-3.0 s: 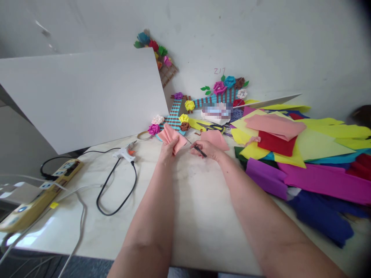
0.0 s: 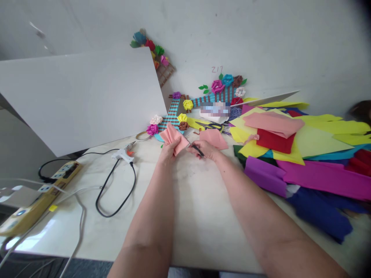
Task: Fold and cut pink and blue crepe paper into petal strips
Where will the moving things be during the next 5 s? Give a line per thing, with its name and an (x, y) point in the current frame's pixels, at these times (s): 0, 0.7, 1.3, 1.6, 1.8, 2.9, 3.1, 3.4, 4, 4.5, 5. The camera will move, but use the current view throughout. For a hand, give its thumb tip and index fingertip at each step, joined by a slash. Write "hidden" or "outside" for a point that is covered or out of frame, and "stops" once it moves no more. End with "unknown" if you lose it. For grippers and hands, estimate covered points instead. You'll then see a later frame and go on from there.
small black-handled scissors: (194, 147) (194, 146) (194, 146) (194, 146) (194, 146) (194, 146) (194, 146) (194, 146) (194, 142) (198, 147) (199, 139)
right hand: (187, 151)/(192, 152) (188, 149)/(191, 151) (188, 151)/(192, 152) (189, 149)/(194, 152) (188, 150)/(194, 152) (186, 150)/(191, 152) (186, 150)/(191, 152) (187, 149)/(193, 152) (190, 147)/(194, 143) (189, 143)/(195, 151) (197, 141)/(198, 143)

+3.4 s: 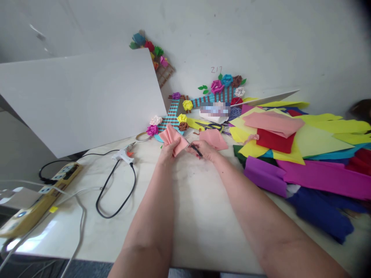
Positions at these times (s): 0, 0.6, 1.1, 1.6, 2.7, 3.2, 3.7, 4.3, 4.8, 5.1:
folded pink crepe paper: (174, 140) (171, 140) (169, 139) (169, 139) (175, 140) (182, 139) (184, 134) (188, 130) stops
small black-handled scissors: (194, 147) (194, 142) (198, 147) (199, 140) (231, 132) (230, 132) (230, 140) stops
left hand: (180, 139)/(178, 136) (177, 137)/(175, 135) (174, 136)/(173, 136) (175, 136)/(173, 135) (181, 139)/(178, 138) (188, 136)/(184, 140) unknown
right hand: (187, 150)/(192, 152) (190, 147)/(194, 143) (189, 144)/(195, 152) (197, 142)/(198, 144) (231, 136)/(233, 137) (229, 137)/(231, 136) (211, 117)/(216, 112) (208, 113)/(215, 104) stops

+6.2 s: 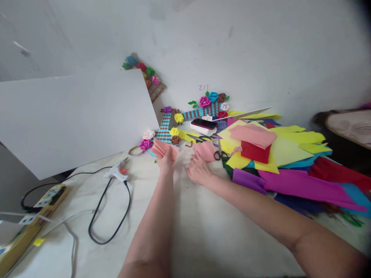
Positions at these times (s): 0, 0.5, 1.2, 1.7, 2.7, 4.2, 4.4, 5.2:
folded pink crepe paper: (165, 151) (159, 154) (181, 155) (187, 155) (191, 156) (194, 160) (191, 158) (189, 161)
left hand: (170, 147)/(167, 149) (164, 150)/(163, 153) (187, 155)/(184, 152) (191, 156)/(189, 155) (189, 155)/(189, 156) (190, 156)/(190, 158) (187, 154)/(187, 157) (186, 158)/(189, 159)
right hand: (186, 170)/(188, 166) (167, 172)/(168, 164) (199, 150)/(200, 151) (194, 154)/(199, 161) (199, 152)/(205, 159) (202, 150)/(203, 155) (198, 152)/(200, 158) (198, 154)/(199, 157)

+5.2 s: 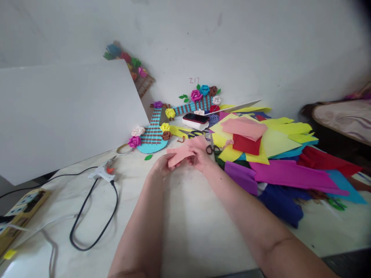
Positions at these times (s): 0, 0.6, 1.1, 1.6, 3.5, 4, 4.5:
folded pink crepe paper: (180, 156) (176, 152) (181, 154) (181, 153) (191, 152) (188, 153) (183, 149)
left hand: (176, 154)/(180, 154) (171, 149)/(173, 150) (176, 151)/(179, 153) (174, 150)/(178, 151) (185, 153)/(186, 152) (180, 152)/(175, 145) (181, 153)/(174, 154)
right hand: (189, 149)/(190, 152) (184, 152)/(191, 159) (187, 147)/(198, 153) (188, 146)/(190, 150) (198, 141)/(195, 143) (196, 144)/(196, 143) (191, 149)/(194, 150)

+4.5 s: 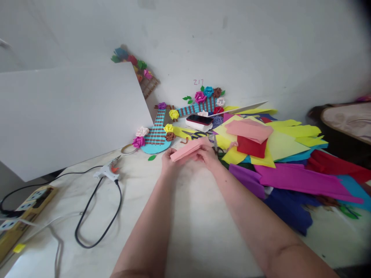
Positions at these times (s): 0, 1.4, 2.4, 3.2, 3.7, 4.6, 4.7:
folded pink crepe paper: (187, 151) (175, 149) (172, 148) (172, 148) (173, 149) (175, 148) (176, 149)
small black-handled scissors: (217, 147) (217, 147) (215, 144) (213, 145) (213, 147) (226, 143) (222, 144)
left hand: (184, 154)/(178, 155) (171, 147)/(172, 147) (168, 148)/(169, 150) (168, 148)/(169, 150) (169, 148)/(170, 149) stops
right hand: (194, 150)/(197, 151) (191, 151)/(193, 156) (213, 139)/(212, 143) (211, 152)/(209, 149) (212, 151)/(214, 150) (228, 145)/(230, 144) (226, 144)/(226, 143)

